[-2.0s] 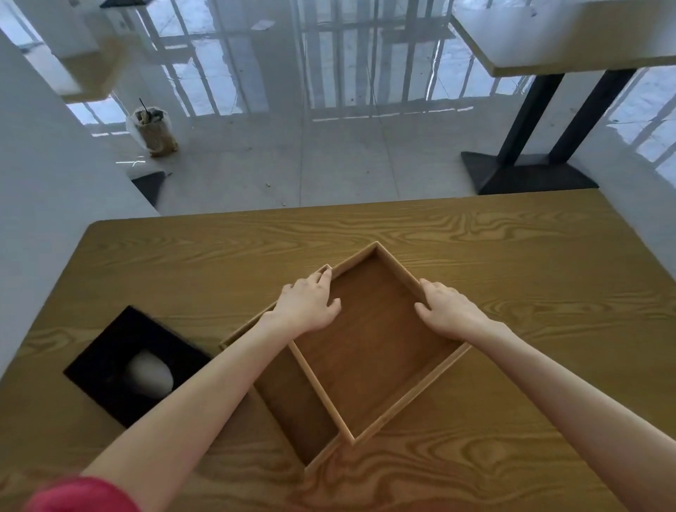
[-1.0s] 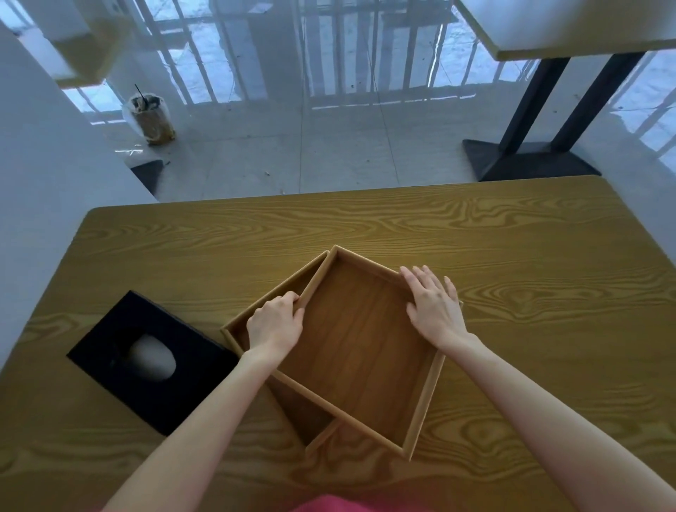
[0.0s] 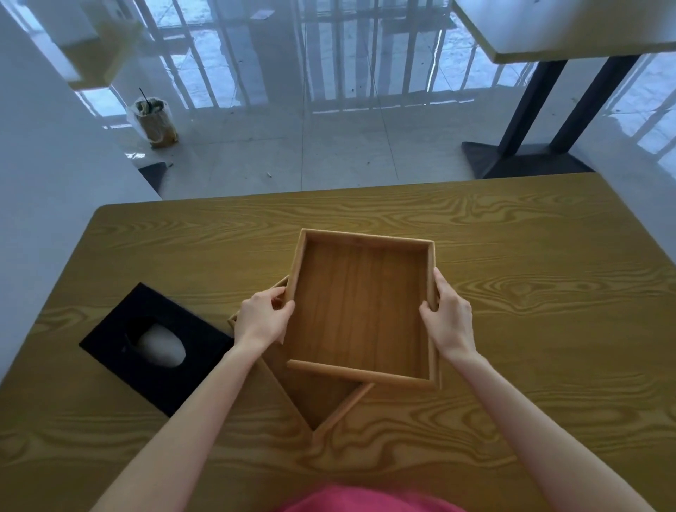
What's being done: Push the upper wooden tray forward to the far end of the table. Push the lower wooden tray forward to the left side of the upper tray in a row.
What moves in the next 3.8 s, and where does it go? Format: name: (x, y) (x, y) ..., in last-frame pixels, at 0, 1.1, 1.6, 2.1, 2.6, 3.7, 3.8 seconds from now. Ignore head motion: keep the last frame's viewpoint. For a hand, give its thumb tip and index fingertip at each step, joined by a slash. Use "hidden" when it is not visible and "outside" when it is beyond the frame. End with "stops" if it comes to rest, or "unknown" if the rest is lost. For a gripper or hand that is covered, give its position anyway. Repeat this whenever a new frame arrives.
square wooden tray: (362, 306) (351, 204) (352, 209) (350, 218) stops
square wooden tray: (315, 378) (315, 378) (315, 378) (315, 378) (315, 378) (338, 373) (340, 377)
left hand: (294, 297)/(283, 283) (302, 199)/(293, 198) (303, 210)/(293, 204) (303, 225)/(293, 217) (303, 225)/(291, 217) (296, 315)/(298, 289) (292, 322)/(291, 293)
right hand: (426, 301)/(438, 264) (397, 192)/(399, 189) (398, 200)/(401, 184) (399, 228)/(403, 199) (404, 231)/(404, 202) (388, 324)/(390, 311) (393, 330)/(395, 319)

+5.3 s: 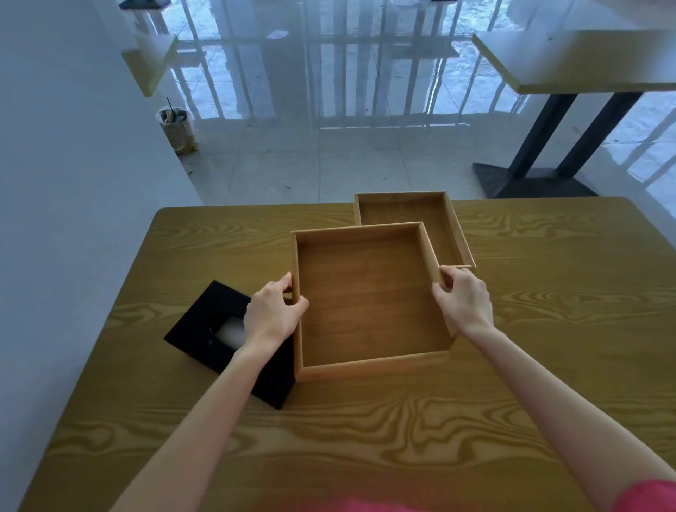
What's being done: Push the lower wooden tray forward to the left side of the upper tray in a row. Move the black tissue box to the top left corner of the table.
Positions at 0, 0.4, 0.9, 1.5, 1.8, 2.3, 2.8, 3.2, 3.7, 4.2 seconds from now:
square wooden tray: (428, 220) (428, 220) (428, 220) (428, 220) (428, 220) (410, 232) stops
square wooden tray: (370, 299) (321, 251) (297, 232) (302, 238) stops
left hand: (303, 289)/(285, 264) (264, 241)/(251, 222) (248, 223)/(239, 209) (262, 233)/(249, 216) (319, 273)/(315, 247) (311, 276)/(327, 259) (311, 274)/(327, 258) (311, 274)/(326, 259) (313, 276)/(324, 257) (281, 285)/(281, 259)
right hand: (434, 278)/(437, 264) (376, 235)/(382, 228) (345, 219)/(353, 214) (346, 225)/(353, 212) (364, 269)/(366, 239) (383, 271)/(367, 254) (383, 273)/(366, 256) (382, 273)/(366, 256) (377, 277)/(366, 255) (342, 291)/(344, 266)

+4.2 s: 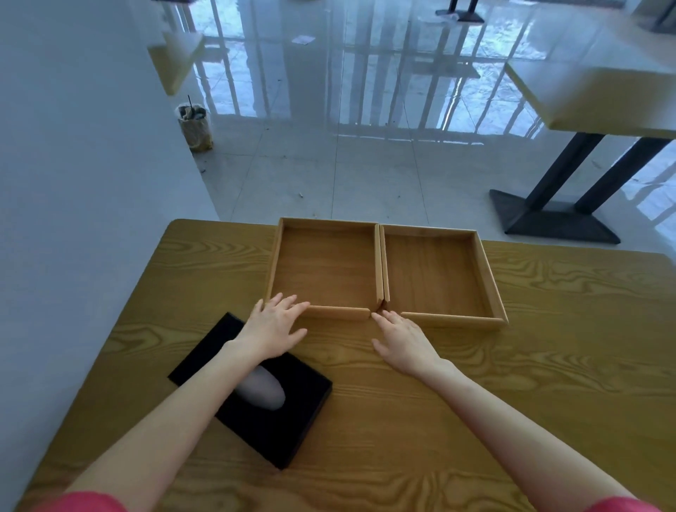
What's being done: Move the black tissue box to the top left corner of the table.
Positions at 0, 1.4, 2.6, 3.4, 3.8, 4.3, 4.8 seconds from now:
black tissue box: (257, 389) (263, 411) (207, 254) (212, 260) (210, 249) (203, 228) (202, 228)
left hand: (304, 326)/(305, 295) (216, 398)/(182, 383) (163, 252)/(147, 235) (211, 288)/(182, 244) (208, 271)/(179, 232) (203, 251)/(176, 215) (202, 251)/(174, 215)
right hand: (369, 338)/(371, 308) (300, 415)/(318, 408) (232, 243)/(254, 247) (235, 287)/(242, 240) (234, 272)/(238, 231) (229, 250)/(231, 213) (231, 249)/(232, 214)

